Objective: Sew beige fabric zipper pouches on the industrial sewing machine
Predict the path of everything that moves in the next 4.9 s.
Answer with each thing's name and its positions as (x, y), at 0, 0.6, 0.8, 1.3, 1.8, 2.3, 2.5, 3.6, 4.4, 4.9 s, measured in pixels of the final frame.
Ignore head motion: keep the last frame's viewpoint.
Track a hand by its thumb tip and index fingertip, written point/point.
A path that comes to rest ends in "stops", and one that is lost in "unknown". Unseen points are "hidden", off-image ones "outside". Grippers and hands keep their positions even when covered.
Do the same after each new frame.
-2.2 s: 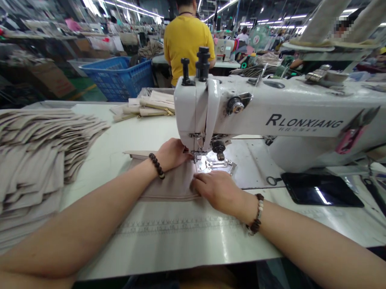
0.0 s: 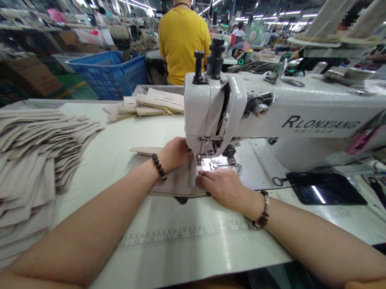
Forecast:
beige zipper pouch: (166, 174) (161, 171) (162, 172) (162, 172) (162, 172) (164, 165) (165, 165) (163, 161) (164, 154) (164, 153)
metal swing-away seam guide: (235, 170) (216, 172) (214, 168) stops
right hand: (202, 183)/(199, 182) (219, 181)/(222, 174) (210, 170)/(218, 168) (205, 190)/(205, 187) (208, 192)/(211, 194) (206, 184)/(212, 186) (207, 195)/(207, 189) (207, 181)/(207, 183) (205, 177)/(206, 181) (207, 180)/(205, 180)

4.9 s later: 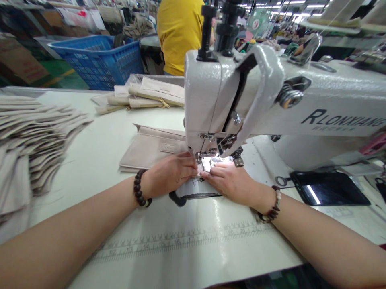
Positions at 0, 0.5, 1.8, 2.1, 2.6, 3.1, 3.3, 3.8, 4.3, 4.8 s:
beige zipper pouch: (160, 150) (161, 147) (160, 145) (151, 156) (176, 223) (176, 219) (164, 237) (174, 223) (176, 227) (176, 232)
left hand: (199, 173)/(201, 180) (199, 168)/(200, 173) (198, 160)/(200, 162) (189, 167)/(193, 169) (202, 185)/(201, 180) (186, 271)/(200, 242) (149, 224)/(162, 211) (194, 284)/(209, 264) (195, 269)/(203, 252) (192, 275)/(212, 255)
right hand: (208, 180)/(205, 179) (206, 182)/(203, 177) (204, 182)/(201, 177) (204, 183)/(203, 180) (208, 184)/(208, 182) outside/(210, 263) outside/(186, 279) outside outside/(221, 288) outside/(217, 272)

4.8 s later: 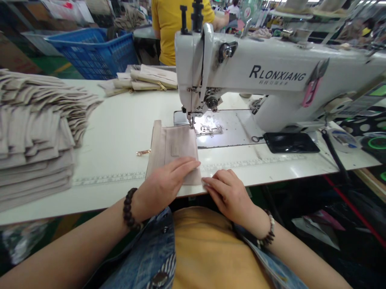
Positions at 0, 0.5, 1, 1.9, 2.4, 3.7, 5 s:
beige zipper pouch: (174, 156) (173, 157) (173, 157) (171, 155) (172, 154) (172, 133) (170, 113)
left hand: (184, 174)/(198, 167) (191, 181)/(194, 178) (191, 177)/(192, 177) (188, 180)/(194, 172) (190, 180)/(195, 173) (186, 150)/(193, 151) (186, 131)/(189, 130)
right hand: (209, 188)/(202, 183) (205, 178)/(202, 181) (202, 176)/(199, 178) (201, 180)/(200, 182) (203, 180)/(199, 173) (198, 159)/(197, 158) (192, 146)/(193, 139)

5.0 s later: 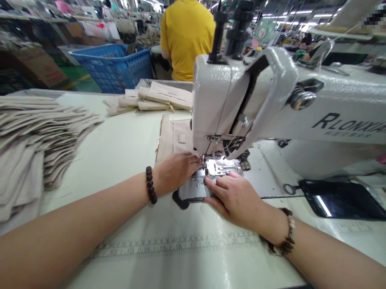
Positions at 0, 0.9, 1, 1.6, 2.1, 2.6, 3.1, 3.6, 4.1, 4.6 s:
beige zipper pouch: (178, 144) (163, 201) (163, 201) (163, 183) (167, 161) (168, 163) (168, 157) (168, 155) (169, 157) (105, 146)
left hand: (197, 170)/(200, 168) (198, 226)/(206, 210) (196, 222)/(207, 203) (196, 201)/(205, 197) (198, 174)/(204, 172) (191, 185)/(202, 181) (192, 175)/(202, 171) (191, 174)/(203, 169) (191, 174)/(202, 170) (129, 143)/(144, 152)
right hand: (205, 198)/(205, 182) (219, 218)/(211, 205) (224, 219)/(214, 210) (216, 202)/(217, 208) (212, 175)/(218, 171) (220, 192)/(220, 183) (208, 189)/(208, 172) (208, 186)/(208, 171) (209, 185)/(208, 175) (219, 183)/(215, 186)

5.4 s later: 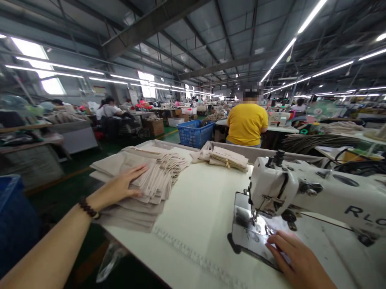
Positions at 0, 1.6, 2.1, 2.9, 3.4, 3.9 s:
beige zipper pouch: (121, 166) outside outside outside outside outside
left hand: (145, 180)/(148, 167) outside/(228, 271) unknown
right hand: (269, 245)/(268, 245) outside unknown

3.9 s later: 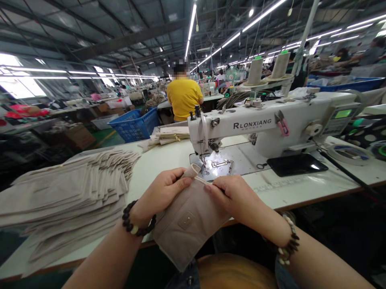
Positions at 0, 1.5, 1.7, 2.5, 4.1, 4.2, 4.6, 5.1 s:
beige zipper pouch: (187, 218) (182, 197) (182, 196) (178, 187) (188, 175) stops
left hand: (194, 179)/(196, 182) (202, 175)/(198, 181) (201, 177)/(198, 181) (199, 168)/(197, 174) (199, 159)/(201, 160) stops

